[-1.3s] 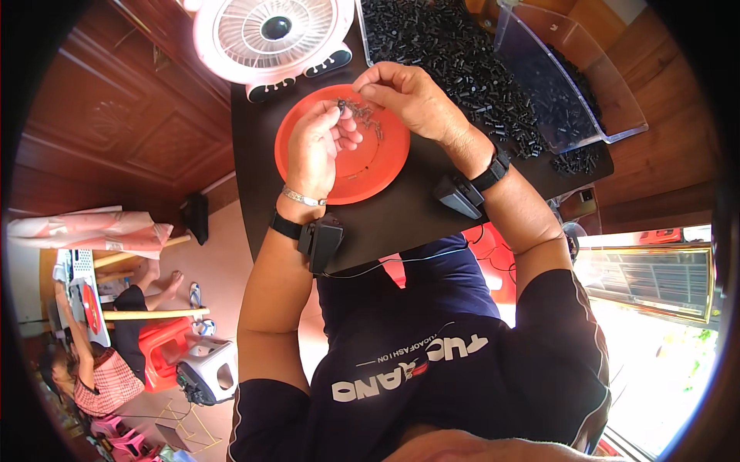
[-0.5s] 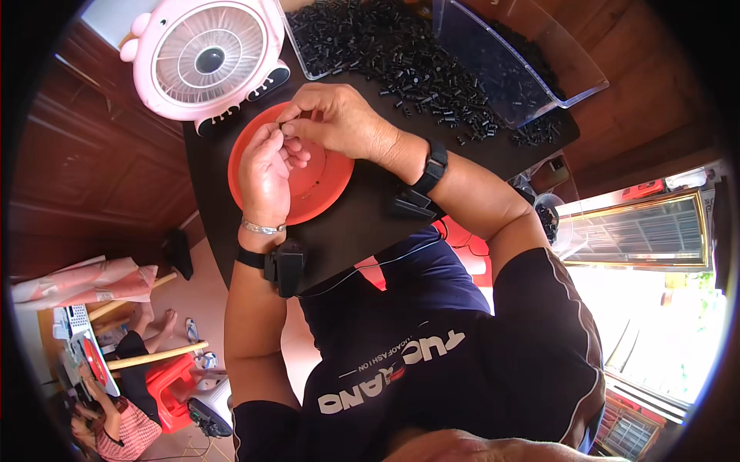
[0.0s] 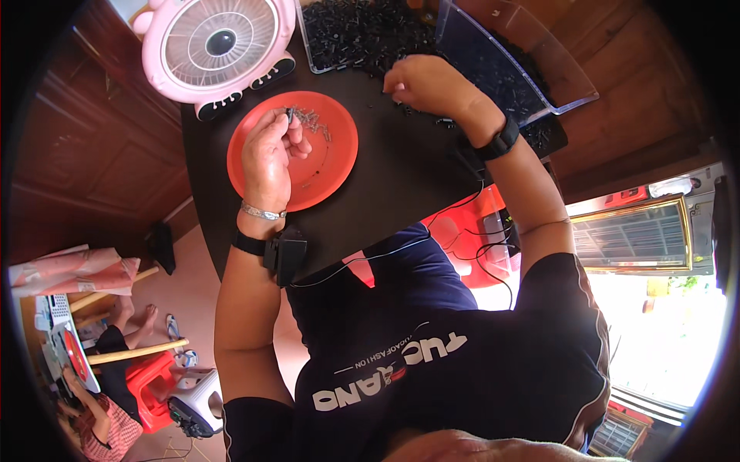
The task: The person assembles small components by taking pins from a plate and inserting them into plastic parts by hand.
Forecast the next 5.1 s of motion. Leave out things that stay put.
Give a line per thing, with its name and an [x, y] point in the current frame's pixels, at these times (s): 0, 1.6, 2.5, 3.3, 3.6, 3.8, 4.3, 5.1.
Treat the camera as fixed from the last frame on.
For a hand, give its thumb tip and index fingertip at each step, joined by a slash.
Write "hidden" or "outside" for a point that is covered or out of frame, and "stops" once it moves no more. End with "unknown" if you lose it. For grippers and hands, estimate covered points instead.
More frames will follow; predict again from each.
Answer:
small black plastic part: [289, 114] [302, 115] [297, 113] [305, 127] [306, 118] outside hidden hidden
left hand: [280, 115]/[294, 123] [295, 117]/[305, 127] [289, 118]/[304, 119] [294, 126]/[307, 126] [294, 120]/[306, 128] [287, 115]/[301, 120] stops
right hand: [400, 93]/[394, 88] [311, 103]/[311, 104] [307, 118]/[310, 109] [313, 138]/[314, 120] [314, 123]/[317, 106] [447, 16]/outside [390, 76]/[384, 78] [361, 83]/[355, 79]

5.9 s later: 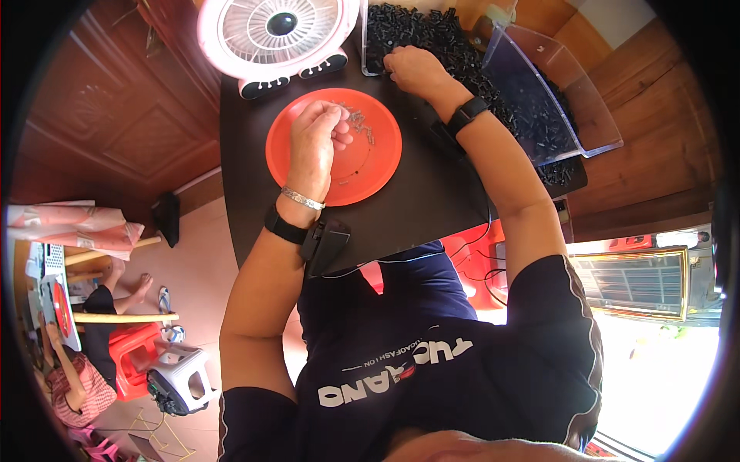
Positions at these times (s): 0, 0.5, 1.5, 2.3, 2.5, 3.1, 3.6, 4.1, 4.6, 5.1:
small black plastic part: hidden hidden [343, 108] [339, 107] [344, 109] [353, 117] [323, 106] [302, 101] [305, 101] [349, 112]
small metal pin: hidden hidden hidden hidden [361, 103] [356, 112] [348, 124] hidden hidden hidden
left hand: [335, 107]/[344, 116] [330, 105]/[338, 114] [338, 107]/[345, 115] [332, 109]/[342, 116] [336, 111]/[346, 118] [344, 114]/[357, 123] [317, 105]/[327, 113] [297, 101]/[308, 106] [300, 104]/[311, 108] [341, 112]/[354, 122]
right hand: [396, 72]/[392, 69] [409, 78]/[404, 74] [351, 119]/[349, 101] [367, 127]/[369, 122] [368, 102]/[363, 104] [364, 109]/[361, 111] [364, 123]/[357, 117] [357, 148]/[347, 143] [352, 169]/[344, 163] [363, 98]/[362, 99]

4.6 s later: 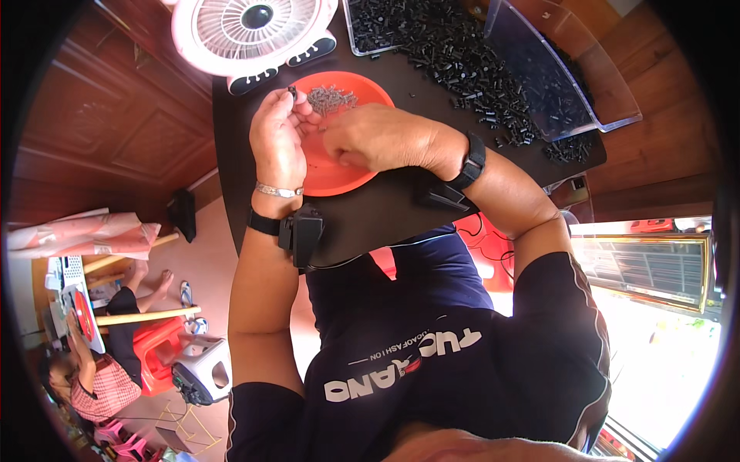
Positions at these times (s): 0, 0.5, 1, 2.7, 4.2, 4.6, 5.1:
small black plastic part: [291, 90] [338, 97] [337, 98] [344, 97] [336, 99] [344, 104] [422, 45]
left hand: [287, 94]/[299, 96] [329, 97]/[344, 107] [328, 98]/[342, 104] [332, 99]/[347, 107] [322, 101]/[336, 96] [333, 106]/[345, 102] [322, 101]/[337, 101]
right hand: [349, 155]/[341, 149] [351, 80]/[351, 81] [347, 88]/[347, 90] [350, 82]/[347, 88] [346, 110]/[345, 87] [351, 117]/[349, 96] [404, 43]/[411, 20]

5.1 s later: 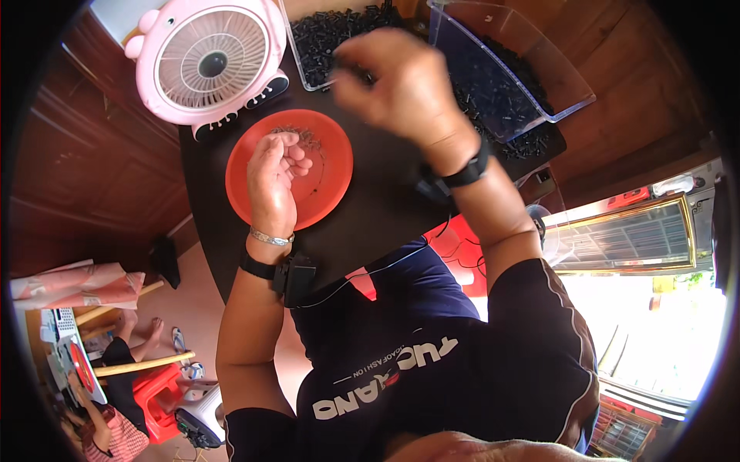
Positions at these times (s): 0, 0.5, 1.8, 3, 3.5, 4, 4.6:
left hand: [277, 142]/[292, 139] [284, 135]/[295, 135] [266, 128]/[285, 131] [262, 133]/[278, 143] [260, 133]/[274, 142] [278, 136]/[292, 146] [278, 134]/[297, 144]
right hand: [344, 76]/[347, 52] [476, 49]/[476, 39] [291, 134]/[275, 128] [320, 141]/[313, 139] [320, 148]/[319, 146] [294, 116]/[293, 120] [291, 125]/[289, 133]

